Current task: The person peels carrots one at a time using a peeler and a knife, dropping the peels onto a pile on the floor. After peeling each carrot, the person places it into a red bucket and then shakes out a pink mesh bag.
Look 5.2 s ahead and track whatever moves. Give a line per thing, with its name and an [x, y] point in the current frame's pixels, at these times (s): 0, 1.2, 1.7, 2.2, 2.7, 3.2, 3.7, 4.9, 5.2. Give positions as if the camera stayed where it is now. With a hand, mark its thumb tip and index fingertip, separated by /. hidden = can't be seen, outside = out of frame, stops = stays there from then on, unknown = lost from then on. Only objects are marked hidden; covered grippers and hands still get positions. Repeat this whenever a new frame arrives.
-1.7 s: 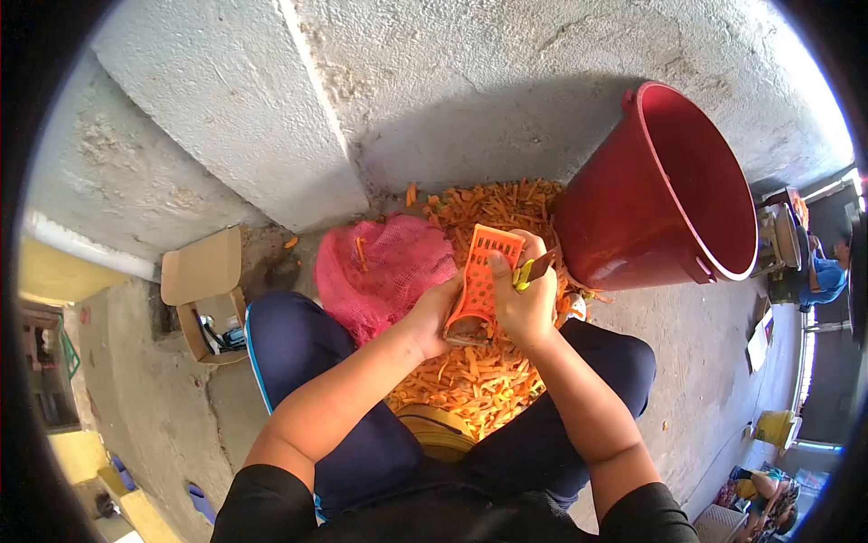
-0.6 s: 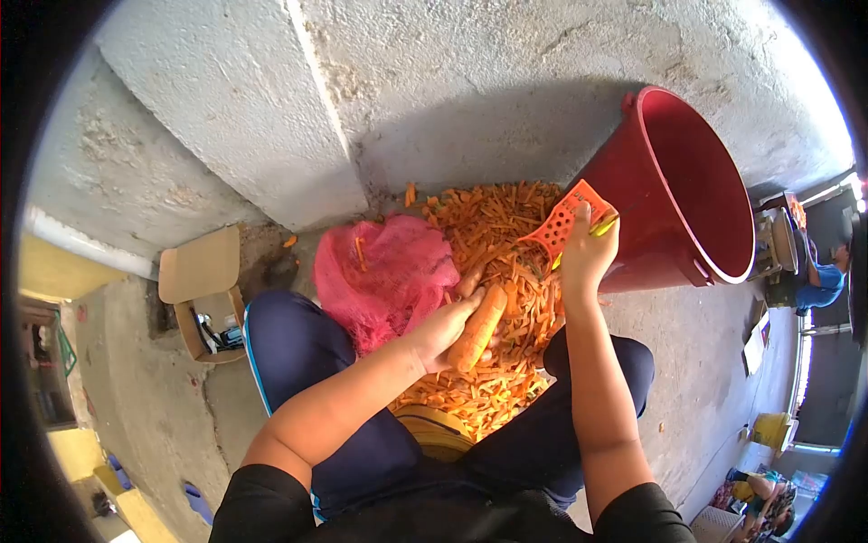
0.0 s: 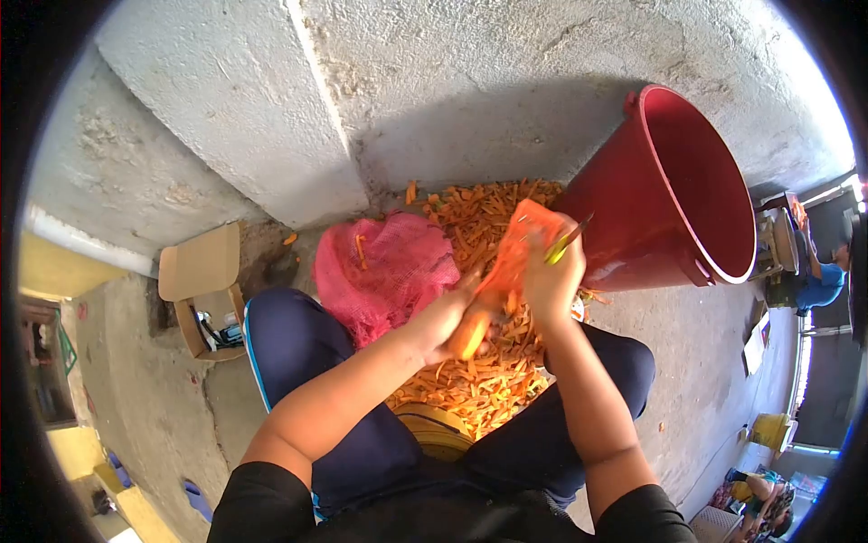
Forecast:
orange plastic peeler: [517, 254] [539, 249] [504, 321] [503, 328] [505, 338] [506, 345] [480, 340] [498, 328] [498, 329]
knife with yellow-green handle: [567, 240] [571, 235] [498, 285] [496, 292] [493, 300] [492, 309] [501, 338] [473, 279] [473, 279]
slender carrot: [472, 330] [455, 299] [459, 286] [463, 285] [469, 297] [469, 308] [464, 279] [460, 263] [459, 264]
left hand: [478, 284]/[502, 301] [479, 294]/[477, 284] [477, 298]/[477, 270] [472, 303]/[471, 284] [479, 314]/[476, 300] [479, 320]/[473, 307] [488, 290]/[483, 269] [468, 287]/[465, 277] [468, 289]/[466, 282]
right hand: [533, 229]/[550, 221] [545, 227]/[554, 220] [492, 305]/[497, 289] [486, 304]/[490, 293] [490, 304]/[491, 291] [489, 313]/[487, 297] [456, 301]/[451, 292] [492, 293]/[503, 280] [495, 287]/[505, 281]

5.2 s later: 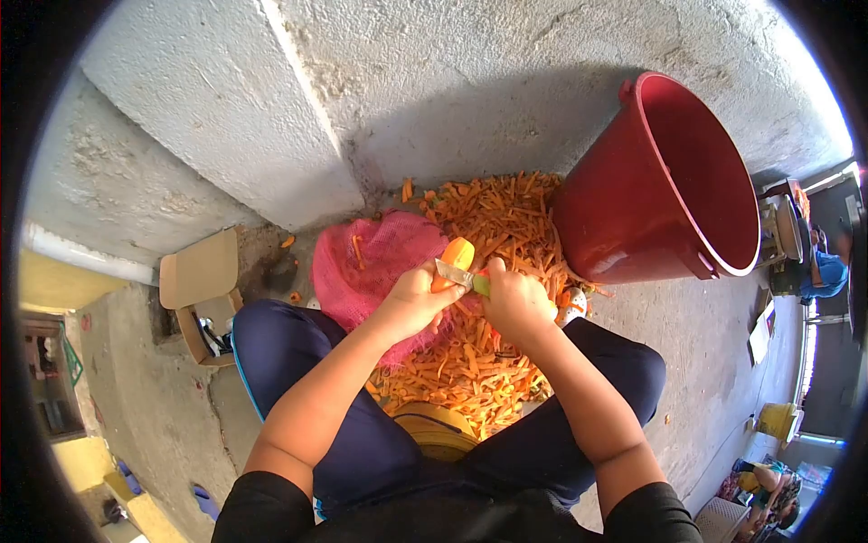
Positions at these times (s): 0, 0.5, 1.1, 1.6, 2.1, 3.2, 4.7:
orange plastic peeler: [494, 330] [528, 277] [491, 333] [495, 339] [493, 346] [680, 256] [528, 244]
knife with yellow-green handle: [467, 280] [524, 226] [467, 282] [477, 295] [474, 299] [724, 237] [572, 220]
slender carrot: [452, 265] [463, 294] [439, 270] [451, 284] [451, 295] [557, 274] hidden
left hand: [461, 290]/[459, 283] [469, 322]/[460, 308] [452, 288]/[448, 270] [455, 298]/[451, 286] [448, 322]/[453, 304] [552, 290]/[546, 278] [479, 254]/[507, 266]
right hand: [489, 287]/[500, 280] [532, 245]/[545, 246] [476, 293]/[485, 285] [480, 299]/[488, 288] [476, 305]/[483, 292] [701, 236]/[698, 233] [543, 207]/[533, 203]

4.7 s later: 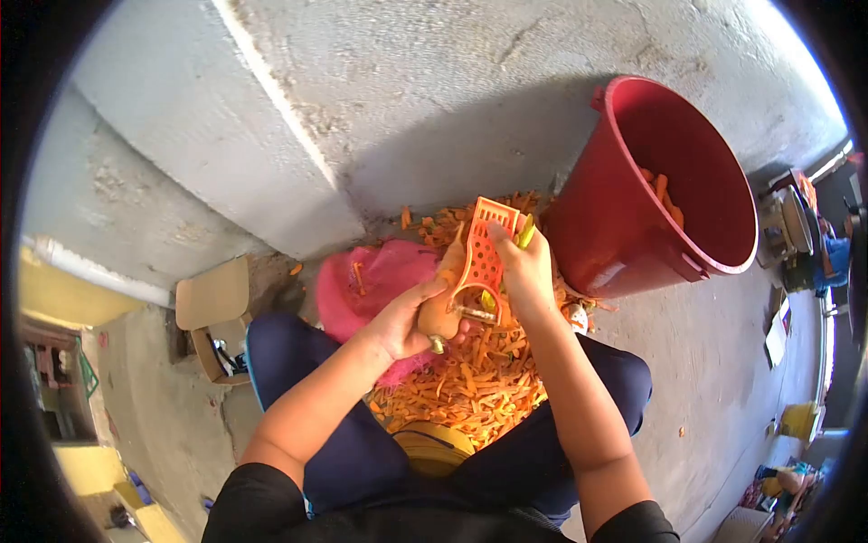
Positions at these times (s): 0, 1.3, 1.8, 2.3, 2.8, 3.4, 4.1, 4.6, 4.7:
orange plastic peeler: [484, 258] [550, 198] [437, 241] [550, 198] [422, 262] [505, 203] [423, 263] [446, 236] [425, 260]
knife with yellow-green handle: [526, 232] [596, 186] [478, 218] [598, 186] [476, 237] [554, 186] [464, 239] [506, 207] [482, 228]
thick tapered carrot with stem: [443, 292] [437, 300] [415, 303] [425, 312] [411, 299] [421, 308] [418, 308] [416, 302] [412, 301]
left hand: [438, 271]/[468, 281] [430, 283]/[457, 295] [405, 259]/[438, 273] [419, 285]/[444, 306] [405, 260]/[437, 263] [416, 271]/[441, 292] [406, 254]/[436, 260] [412, 266]/[440, 283] [409, 262]/[440, 267]
right hand: [494, 222]/[488, 219] [570, 172]/[566, 179] [445, 208]/[451, 215] [573, 173]/[569, 185] [428, 230]/[438, 229] [520, 178]/[525, 190] [429, 233]/[444, 237] [458, 204]/[466, 216] [433, 225]/[440, 228]

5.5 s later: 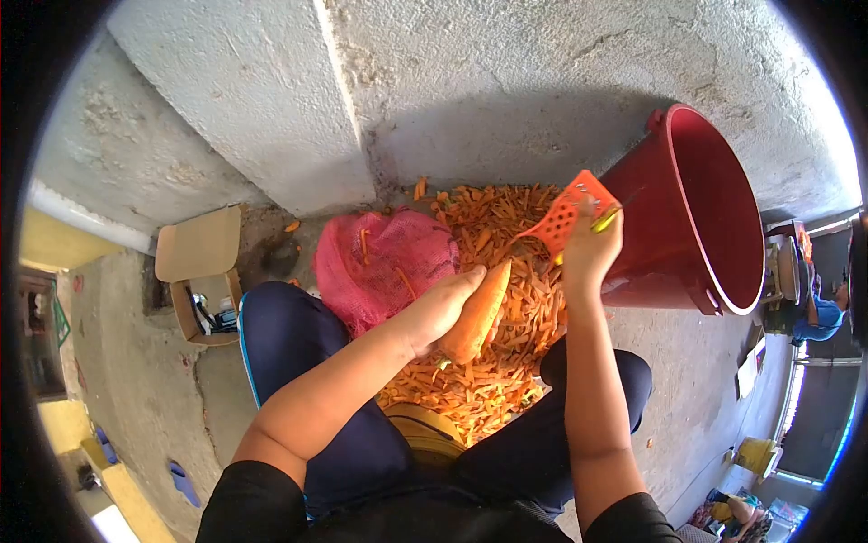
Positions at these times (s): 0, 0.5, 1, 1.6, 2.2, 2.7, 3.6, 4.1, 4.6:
orange plastic peeler: [566, 217] [482, 277] [577, 219] [498, 265] [488, 275] [565, 220] [514, 262] [485, 276] [551, 223]
knife with yellow-green handle: [610, 216] [538, 262] [631, 213] [553, 247] [551, 258] [608, 216] [578, 242] [539, 256] [608, 209]
thick tapered carrot with stem: [477, 314] [461, 315] [474, 310] [467, 312] [464, 314] [481, 321] [458, 298] [463, 313] [461, 315]
left hand: [480, 267]/[501, 301] [467, 263]/[494, 268] [474, 267]/[499, 301] [469, 254]/[501, 279] [468, 254]/[498, 265] [488, 282]/[510, 308] [471, 257]/[489, 273] [467, 258]/[493, 266] [468, 272]/[491, 292]
right hand: [588, 193]/[588, 210] [497, 243]/[508, 243] [601, 197]/[595, 208] [515, 234]/[526, 241] [504, 242]/[511, 243] [589, 195]/[588, 210] [533, 230]/[536, 242] [503, 241]/[509, 245] [572, 198]/[570, 209]

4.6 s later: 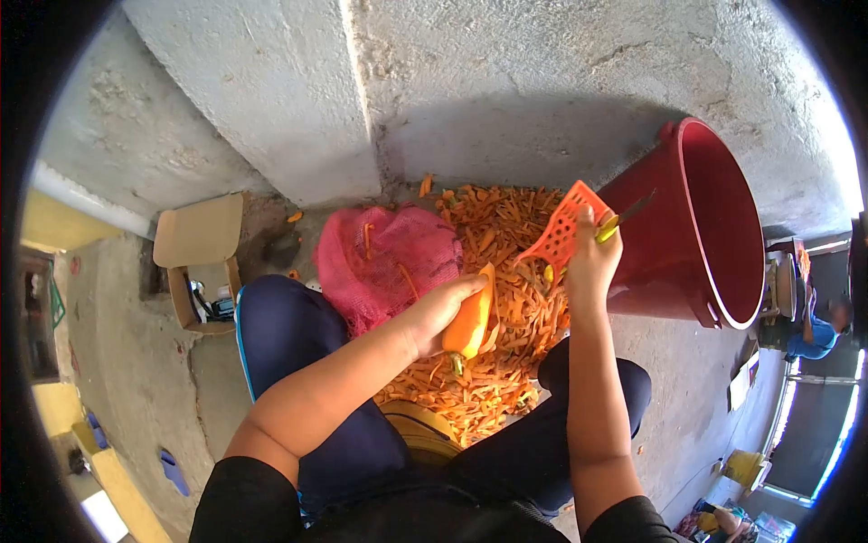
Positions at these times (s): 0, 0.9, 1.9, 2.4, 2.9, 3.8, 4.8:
orange plastic peeler: [564, 229] [594, 229] [520, 339] [519, 350] [504, 363] [521, 326] [514, 359]
knife with yellow-green handle: [621, 219] [648, 227] [516, 300] [516, 312] [521, 278] [542, 300] [516, 303]
thick tapered carrot with stem: [469, 316] [473, 317] [471, 304] [495, 326] [523, 322] [493, 290] [500, 310]
left hand: [479, 274]/[500, 295] [501, 308]/[500, 298] [491, 317]/[485, 300] [502, 359]/[505, 340] [526, 340]/[540, 318] [501, 313]/[484, 281] [508, 348]/[512, 313]
right hand: [586, 206]/[583, 216] [621, 209]/[614, 227] [508, 313]/[514, 311] [504, 321]/[501, 312] [522, 308]/[514, 297] [525, 304]/[524, 306] [508, 313]/[507, 313]

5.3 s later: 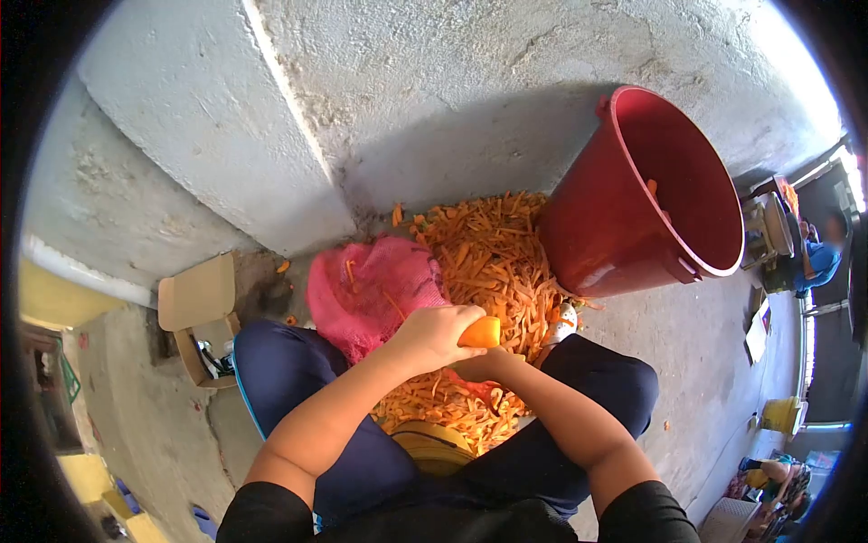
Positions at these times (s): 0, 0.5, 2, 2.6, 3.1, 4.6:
orange plastic peeler: [477, 387] [483, 388] [492, 301] [488, 293] [474, 285] [465, 285]
thick tapered carrot with stem: [476, 333] [742, 244] hidden hidden hidden hidden
left hand: [480, 353]/[478, 319] [687, 243]/[708, 218] [380, 271]/[367, 267] [397, 283]/[389, 275] [386, 295]/[377, 282] [362, 268]/[356, 263]
right hand: [453, 363]/[441, 352] [468, 369]/[467, 364] [483, 278]/[492, 275] [481, 278]/[488, 271] [473, 273]/[477, 265] [467, 276]/[471, 269]

